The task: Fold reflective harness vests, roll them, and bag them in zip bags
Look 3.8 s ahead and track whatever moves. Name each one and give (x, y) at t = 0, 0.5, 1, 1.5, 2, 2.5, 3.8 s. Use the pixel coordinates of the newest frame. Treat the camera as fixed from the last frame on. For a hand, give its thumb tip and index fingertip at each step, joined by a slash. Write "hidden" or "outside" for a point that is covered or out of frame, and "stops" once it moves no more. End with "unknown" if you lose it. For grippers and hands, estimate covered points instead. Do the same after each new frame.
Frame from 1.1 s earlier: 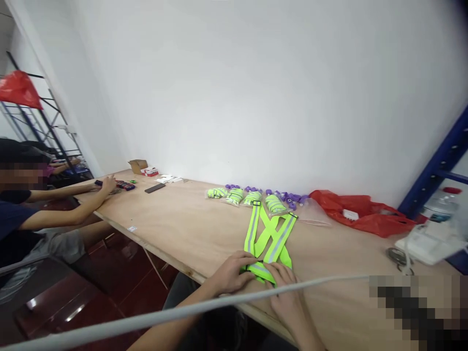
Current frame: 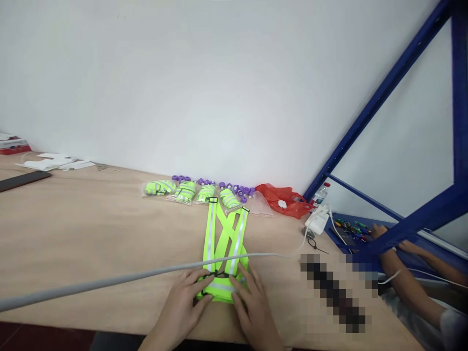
left hand: (210, 292)/(218, 277) (211, 291)/(216, 276) (209, 290)/(216, 276) (210, 290)/(217, 275) (209, 287)/(213, 278) (208, 291)/(209, 290) (212, 298)/(211, 291)
right hand: (236, 293)/(228, 276) (235, 291)/(226, 276) (234, 290)/(226, 275) (233, 289)/(226, 274) (233, 289)/(226, 273) (235, 293)/(227, 282) (227, 299)/(225, 281)

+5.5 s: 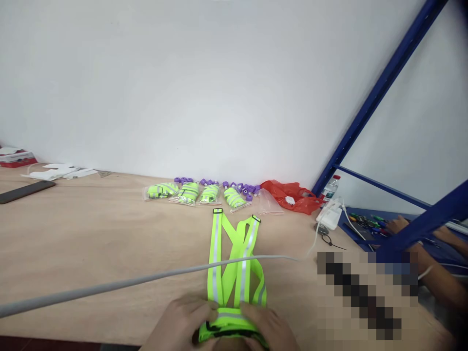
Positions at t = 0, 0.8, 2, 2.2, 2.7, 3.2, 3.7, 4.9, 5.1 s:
neon yellow reflective harness vest: (234, 279) (235, 262) (234, 260) (235, 261) (235, 262) (234, 261) (234, 262) (236, 269) (236, 269)
left hand: (214, 328)/(217, 324) (216, 277)/(228, 270) (231, 307)/(238, 281) (233, 305)/(238, 283) (234, 303)/(238, 283) (235, 304)/(235, 286) (215, 299)/(232, 286) (215, 302)/(230, 289) (215, 303)/(232, 292)
right hand: (246, 332)/(240, 307) (244, 281)/(243, 260) (247, 283)/(244, 260) (248, 291)/(244, 265) (245, 303)/(238, 279) (246, 302)/(236, 283) (244, 304)/(237, 283) (255, 303)/(237, 284) (249, 301)/(238, 289)

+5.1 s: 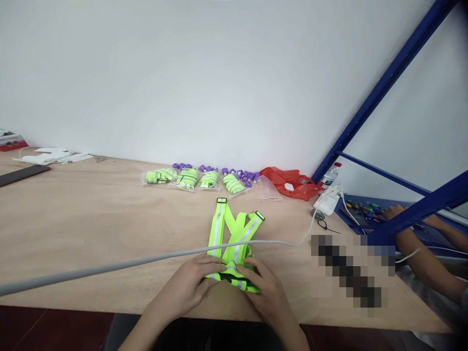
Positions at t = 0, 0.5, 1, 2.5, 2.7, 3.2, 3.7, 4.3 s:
left hand: (214, 279)/(230, 270) (218, 278)/(231, 268) (220, 276)/(233, 270) (226, 262)/(228, 264) (226, 255)/(227, 257) (222, 249)/(221, 233) (225, 257)/(230, 243) (228, 286)/(234, 254)
right hand: (246, 278)/(236, 267) (250, 291)/(240, 267) (250, 279)/(238, 264) (242, 265)/(239, 264) (240, 261)/(239, 258) (239, 252)/(236, 247) (233, 272)/(231, 243) (230, 297)/(228, 254)

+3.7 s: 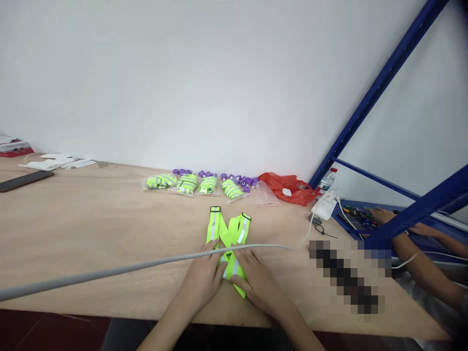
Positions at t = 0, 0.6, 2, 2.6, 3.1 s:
neon yellow reflective harness vest: (230, 251) (231, 255) (231, 279) (232, 280) (234, 267)
left hand: (223, 262)/(228, 248) (225, 290)/(231, 258) (217, 337)/(226, 283) (222, 306)/(225, 286) (219, 260)/(220, 269)
right hand: (230, 277)/(229, 248) (227, 302)/(225, 258) (243, 323)/(232, 300) (241, 306)/(237, 291) (249, 264)/(242, 267)

